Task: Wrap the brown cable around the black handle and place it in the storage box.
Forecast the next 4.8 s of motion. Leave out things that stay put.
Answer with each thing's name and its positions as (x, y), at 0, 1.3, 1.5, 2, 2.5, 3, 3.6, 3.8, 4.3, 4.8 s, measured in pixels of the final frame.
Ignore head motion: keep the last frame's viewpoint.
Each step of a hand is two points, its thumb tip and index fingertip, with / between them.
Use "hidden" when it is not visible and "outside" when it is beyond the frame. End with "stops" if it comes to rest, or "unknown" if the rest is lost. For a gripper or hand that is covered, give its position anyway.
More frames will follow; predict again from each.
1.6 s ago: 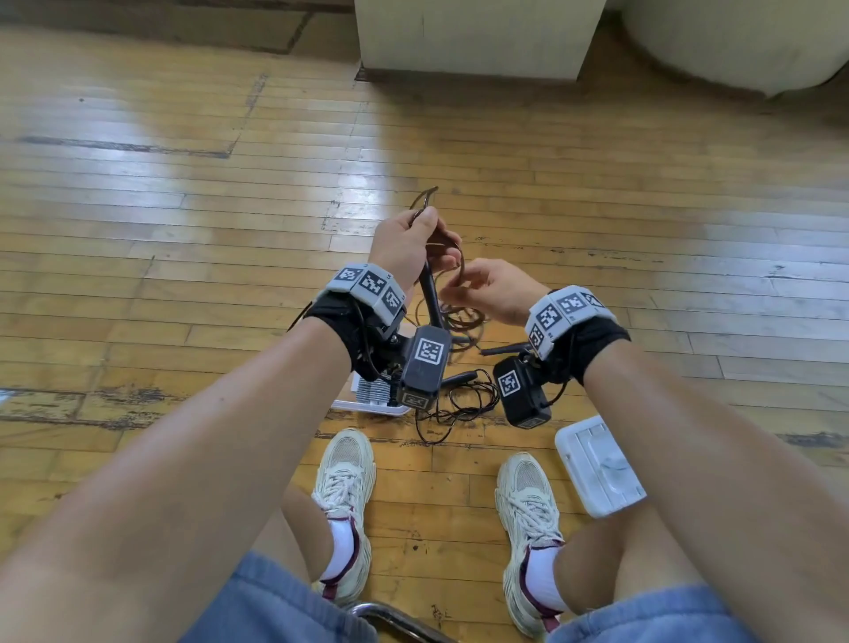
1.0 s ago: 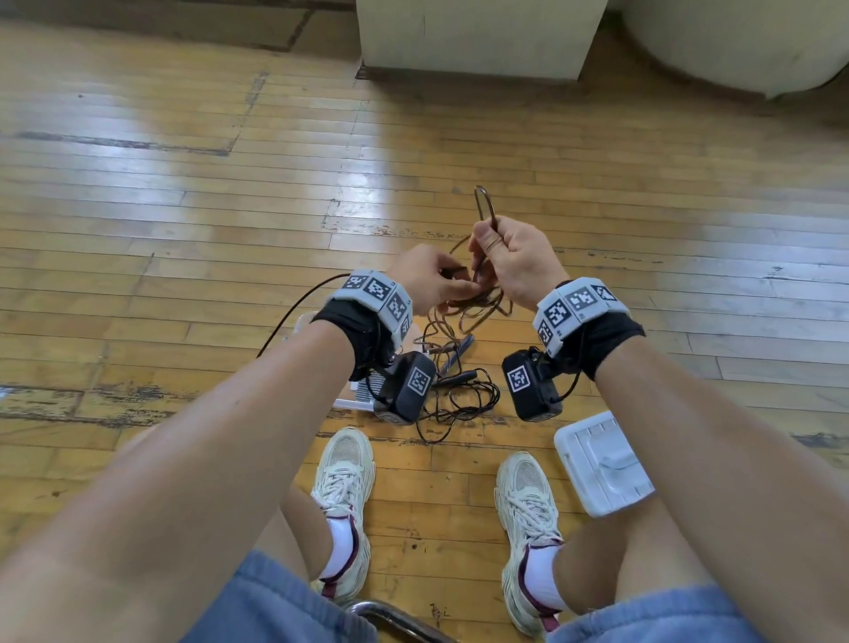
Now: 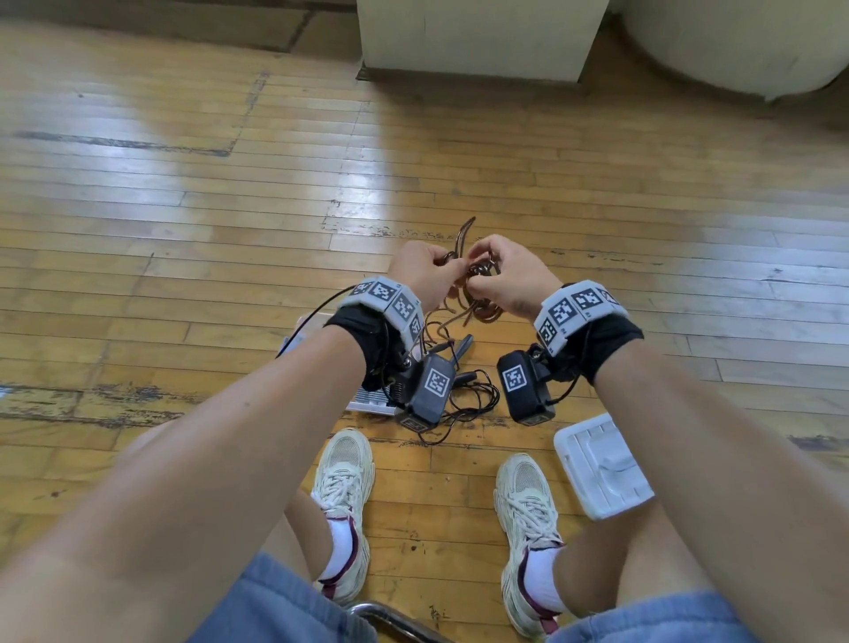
brown jump rope with black handles: (467, 278) (454, 268) (455, 258) (457, 265) (470, 276) (456, 273) (441, 265) (442, 265) (447, 269) (444, 281)
left hand: (465, 261)/(465, 277) (433, 243)/(437, 257) (413, 235)/(422, 246) (442, 242)/(438, 264) (450, 248)/(456, 264) (427, 242)/(434, 256) (416, 229)/(426, 241) (422, 224)/(431, 235) (440, 229)/(445, 243) (431, 237)/(430, 250)
right hand: (467, 282)/(468, 257) (487, 248)/(478, 239) (515, 252)/(499, 237) (492, 247)/(501, 235) (492, 275)/(482, 264) (486, 240)/(487, 252) (495, 250)/(510, 246) (493, 291)/(472, 273) (482, 271)/(457, 215) (446, 254)/(446, 287)

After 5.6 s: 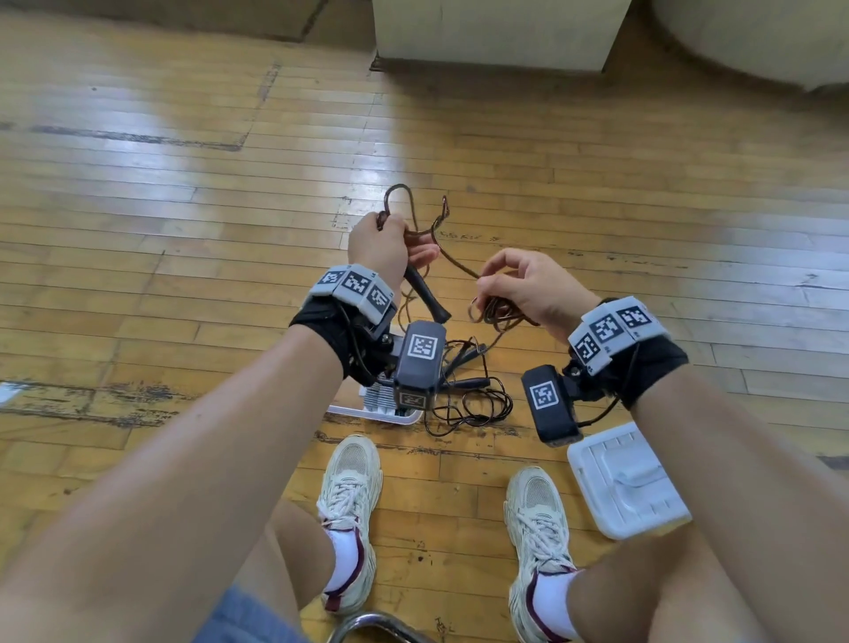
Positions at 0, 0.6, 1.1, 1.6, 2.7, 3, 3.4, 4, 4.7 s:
brown jump rope with black handles: (442, 268) (457, 260) (468, 276) (438, 277) (444, 276) (414, 264) (448, 286) (429, 272) (444, 283)
left hand: (397, 222)/(405, 226) (408, 246)/(405, 251) (465, 236)/(463, 264) (404, 212)/(417, 228) (438, 231)/(442, 241) (374, 200)/(378, 211) (459, 244)/(453, 267) (412, 226)/(422, 237) (442, 232)/(439, 252)
right hand: (477, 283)/(479, 278) (526, 222)/(512, 236) (501, 238)/(490, 245) (488, 311)/(485, 297) (471, 275)/(471, 279) (512, 291)/(514, 309) (495, 247)/(491, 270) (492, 283)/(491, 293) (498, 227)/(502, 268)

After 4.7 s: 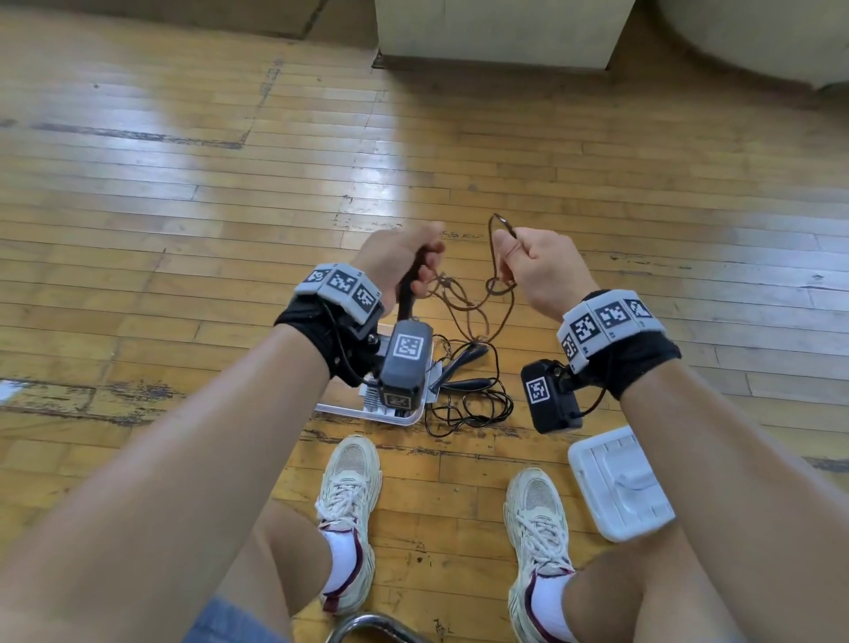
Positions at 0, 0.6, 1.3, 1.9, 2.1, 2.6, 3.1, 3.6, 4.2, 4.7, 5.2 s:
brown jump rope with black handles: (443, 285) (415, 260) (431, 277) (448, 280) (420, 262) (433, 282) (467, 292) (449, 276) (474, 302) (468, 302) (463, 250)
left hand: (442, 233)/(438, 253) (386, 202)/(385, 212) (393, 213)/(396, 226) (462, 227)/(467, 241) (398, 200)/(406, 211) (417, 222)/(414, 234) (483, 247)/(488, 263) (430, 200)/(438, 211) (494, 232)/(494, 269) (500, 253)/(484, 275) (456, 222)/(455, 239)
right hand: (498, 228)/(503, 270) (498, 261)/(505, 275) (527, 201)/(517, 233) (456, 256)/(456, 269) (484, 256)/(492, 273) (532, 209)/(522, 243) (533, 185)/(506, 215) (488, 262)/(483, 277) (483, 244)/(485, 228) (486, 236)/(490, 256) (494, 227)/(487, 249)

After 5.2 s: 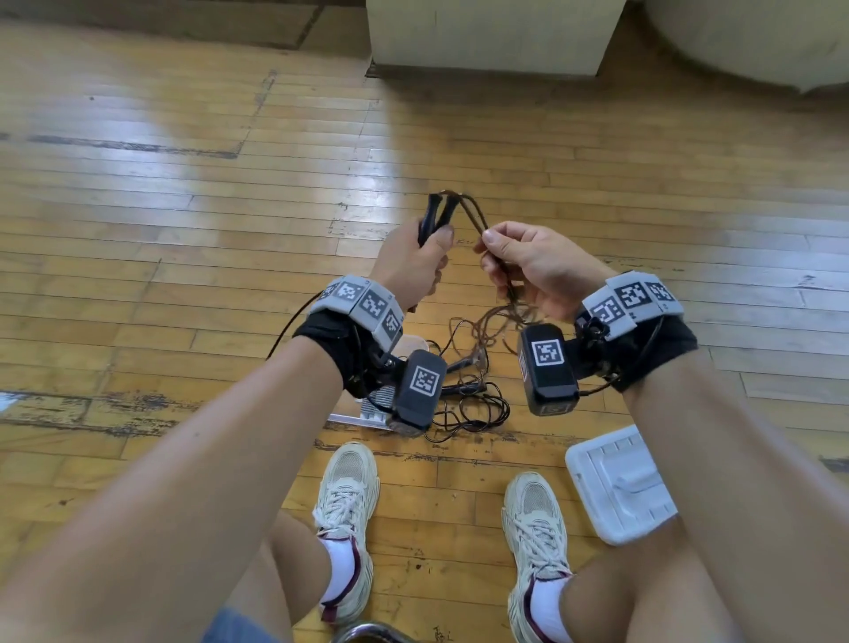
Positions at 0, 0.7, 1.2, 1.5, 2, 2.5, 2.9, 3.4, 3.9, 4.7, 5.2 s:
brown jump rope with black handles: (454, 257) (434, 243) (452, 252) (472, 290) (458, 311) (447, 309) (444, 297) (457, 308) (451, 307) (458, 303) (462, 300)
left hand: (446, 229)/(445, 246) (418, 203)/(434, 217) (439, 213)/(443, 221) (474, 311)/(479, 249) (464, 326)/(441, 318) (439, 321)/(426, 328) (450, 261)/(437, 311) (448, 278)/(423, 307) (458, 307)/(423, 306) (454, 305)/(436, 298) (456, 308)/(437, 292)
right hand: (484, 234)/(477, 255) (431, 257)/(428, 256) (462, 258)/(451, 270) (475, 293)/(472, 301) (463, 311)/(457, 321) (448, 312)/(444, 279) (454, 279)/(465, 267) (457, 298)/(471, 291) (458, 290)/(464, 295) (454, 285)/(458, 292) (476, 284)/(481, 308)

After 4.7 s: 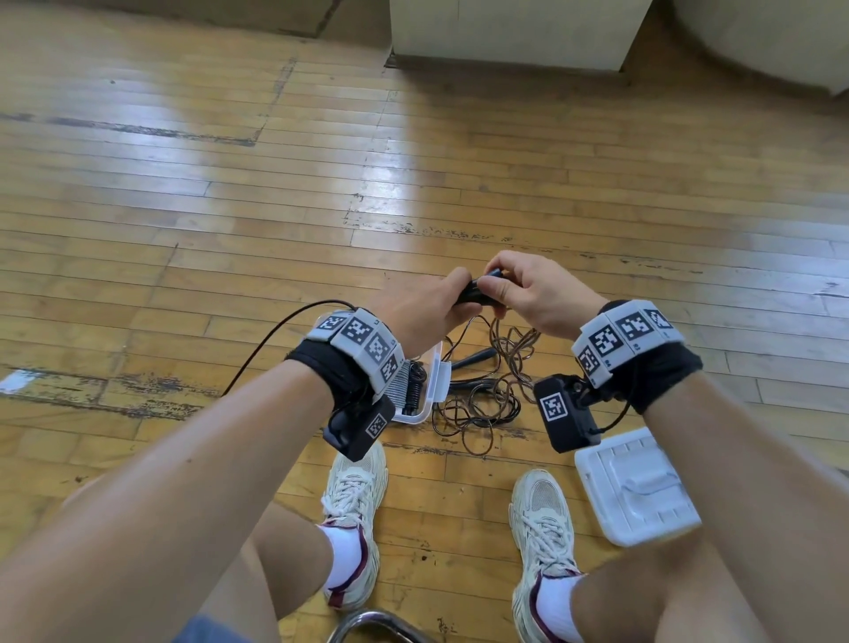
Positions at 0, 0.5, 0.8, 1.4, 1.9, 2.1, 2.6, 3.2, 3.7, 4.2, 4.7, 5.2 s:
brown jump rope with black handles: (480, 297) (484, 294) (485, 330) (474, 310) (460, 279) (459, 279) (464, 257) (468, 258) (473, 259) (477, 263) (494, 245) (475, 236)
left hand: (476, 298)/(457, 291) (479, 301)/(459, 284) (484, 333)/(473, 315) (468, 311)/(452, 299) (466, 271)/(442, 266) (465, 291)/(448, 264) (466, 250)/(463, 256) (468, 218)/(486, 245) (470, 227)/(485, 245) (493, 235)/(499, 257) (488, 243)/(479, 218) (472, 229)/(461, 228)
right hand: (477, 278)/(480, 286) (500, 277)/(503, 302) (500, 305)/(504, 320) (490, 284)/(488, 315) (478, 282)/(478, 289) (482, 280)/(486, 288) (484, 269)/(485, 291) (507, 248)/(504, 248) (500, 243)/(496, 261) (512, 232)/(502, 205) (505, 222)/(510, 213) (502, 231)/(492, 248)

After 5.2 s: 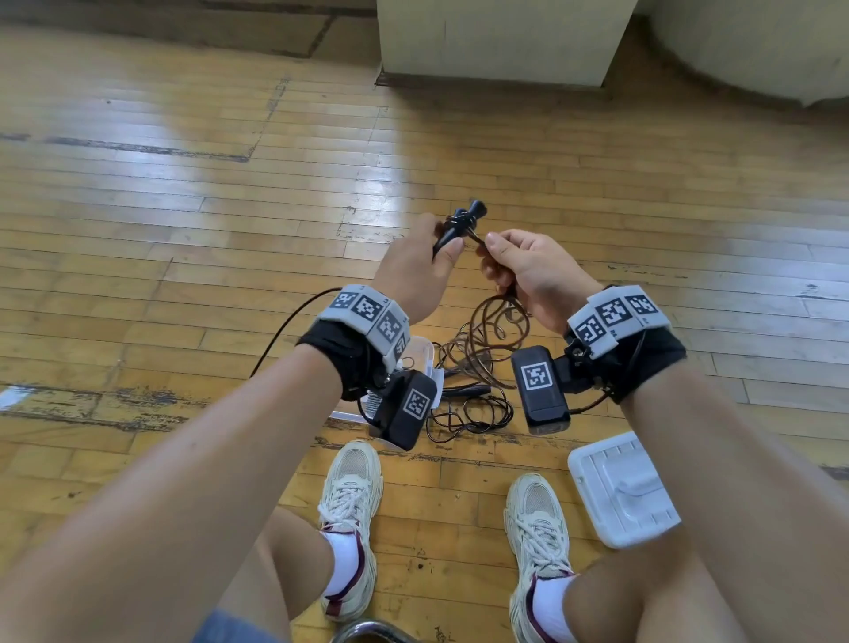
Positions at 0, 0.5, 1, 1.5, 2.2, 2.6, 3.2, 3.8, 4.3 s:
brown jump rope with black handles: (460, 244) (452, 235) (435, 235) (354, 258) (444, 263) (445, 269) (451, 268) (469, 254) (466, 251)
left hand: (456, 237)/(446, 236) (443, 216)/(442, 235) (454, 219)/(448, 242) (356, 237)/(353, 252) (462, 262)/(457, 291) (453, 275)/(440, 275) (448, 238)/(466, 251) (491, 270)/(469, 252) (463, 249)/(443, 244)
right hand: (485, 239)/(476, 255) (478, 272)/(474, 281) (465, 306)/(474, 318) (542, 338)/(548, 350) (435, 313)/(429, 293) (475, 270)/(467, 290) (481, 251)/(476, 241) (490, 251)/(495, 219) (486, 240)/(478, 265)

